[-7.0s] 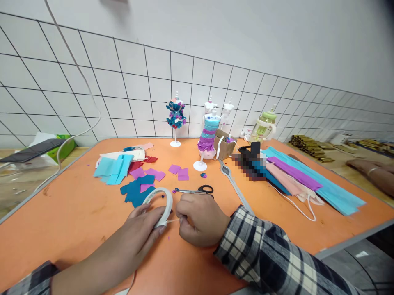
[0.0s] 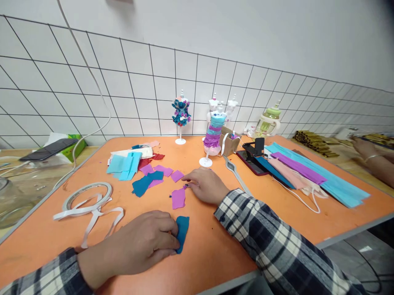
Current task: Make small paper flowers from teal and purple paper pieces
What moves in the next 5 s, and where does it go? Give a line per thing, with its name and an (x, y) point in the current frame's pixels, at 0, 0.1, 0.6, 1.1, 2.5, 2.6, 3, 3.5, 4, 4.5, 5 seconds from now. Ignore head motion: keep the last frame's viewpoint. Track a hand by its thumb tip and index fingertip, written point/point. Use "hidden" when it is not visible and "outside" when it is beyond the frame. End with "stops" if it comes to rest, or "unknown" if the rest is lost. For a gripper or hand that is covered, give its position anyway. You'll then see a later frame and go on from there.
purple paper piece: (179, 198) (179, 198) (180, 188) (184, 184) (174, 188) stops
thin teal paper strip: hidden hidden hidden hidden (194, 173) (196, 170) (181, 181) (172, 202) (232, 135) hidden hidden
left hand: (177, 247)/(179, 253) (178, 245)/(183, 249) (169, 195)/(168, 197) (170, 188)/(171, 189) (170, 194)/(170, 193) (170, 194)/(171, 192) (172, 184)/(171, 186) (175, 190)/(177, 191) (172, 191)/(176, 192) (175, 194)/(180, 196) (175, 241)/(181, 236)
right hand: (188, 185)/(181, 183) (186, 186)/(184, 182) (187, 178)/(182, 176) (187, 178)/(183, 164) (198, 162)/(201, 162) (201, 160)/(203, 160) (181, 179)/(180, 175) (174, 190)/(170, 194) (238, 128)/(235, 127) (242, 133)/(239, 131) (242, 143)/(237, 142)

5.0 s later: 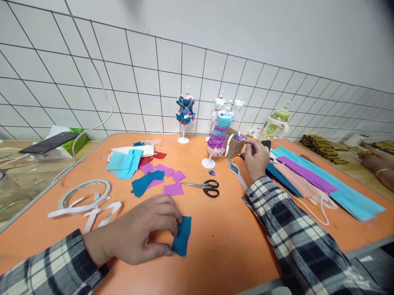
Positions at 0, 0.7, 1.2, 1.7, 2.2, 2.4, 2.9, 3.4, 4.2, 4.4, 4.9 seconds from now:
teal paper piece: (182, 235) (180, 206) (180, 206) (180, 204) (180, 204) (180, 204) (180, 204) (180, 205) (179, 206) stops
left hand: (174, 250)/(180, 244) (174, 241)/(182, 221) (176, 221)/(183, 221) (178, 216)/(178, 222) (177, 216)/(177, 221) (178, 216)/(176, 220) (178, 216)/(178, 219) stops
right hand: (248, 146)/(243, 145) (183, 223)/(181, 223) (184, 219)/(184, 220) (184, 217)/(186, 220) (183, 218)/(181, 217) (184, 216)/(181, 216) (184, 215)/(183, 218) (184, 214)/(185, 217) stops

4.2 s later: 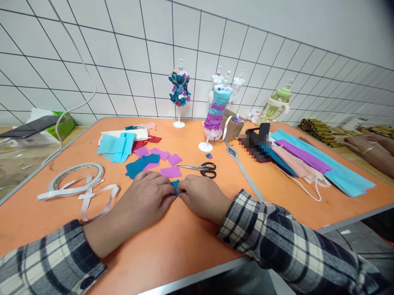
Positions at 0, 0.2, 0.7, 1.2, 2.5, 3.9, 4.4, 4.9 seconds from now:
teal paper piece: (175, 187) (176, 187) (176, 189) (178, 193) (177, 194) (180, 201) (180, 196) (179, 194)
purple paper piece: (171, 172) (171, 172) (171, 172) (171, 172) (171, 172) (180, 184) stops
right hand: (181, 192)/(180, 195) (181, 193)/(180, 196) (180, 192)/(180, 196) (180, 192)/(180, 195) (180, 192)/(181, 196) (183, 188)/(180, 191) (175, 199)/(177, 197) (180, 193)/(182, 194)

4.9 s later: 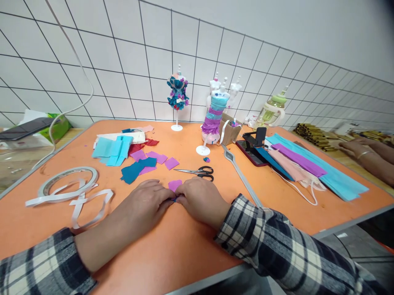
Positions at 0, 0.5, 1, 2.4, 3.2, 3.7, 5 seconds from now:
teal paper piece: (176, 199) hidden hidden hidden (180, 198) (174, 198) (166, 183)
purple paper piece: (175, 187) (175, 190) (174, 190) (176, 194) (173, 195) (171, 195) hidden
left hand: (172, 198)/(175, 203) (171, 198)/(174, 204) (171, 196)/(175, 201) (172, 196)/(174, 200) (172, 197)/(173, 201) (176, 199)/(176, 187) (167, 186)/(161, 191)
right hand: (177, 198)/(179, 199) (179, 196)/(178, 196) (179, 195)/(180, 198) (180, 193)/(181, 196) (176, 199)/(180, 196) (178, 194)/(178, 193) (204, 168)/(202, 170)

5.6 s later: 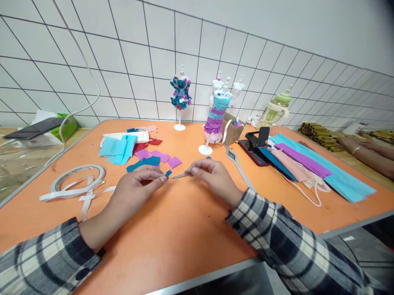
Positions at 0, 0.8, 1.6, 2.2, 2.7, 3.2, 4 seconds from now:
teal paper piece: (168, 174) (177, 177) (173, 178) (178, 223) (174, 198) (170, 175) (178, 199)
purple paper piece: hidden (178, 179) (176, 176) (182, 222) (177, 196) (172, 172) (181, 196)
black-handled scissors: (187, 175) (195, 170) stops
short white tape strip: hidden (180, 191) (172, 185) (177, 213) (174, 198) (171, 184) hidden
left hand: (170, 176)/(165, 183) (173, 182)/(173, 189) (170, 180)/(170, 188) (173, 219)/(177, 230) (165, 198)/(163, 205) (169, 179)/(169, 183) (174, 196)/(172, 206)
right hand: (193, 166)/(188, 171) (171, 182)/(175, 186) (169, 191)/(176, 185) (175, 211)/(179, 204) (180, 197)/(174, 201) (168, 188)/(180, 183) (173, 201)/(177, 200)

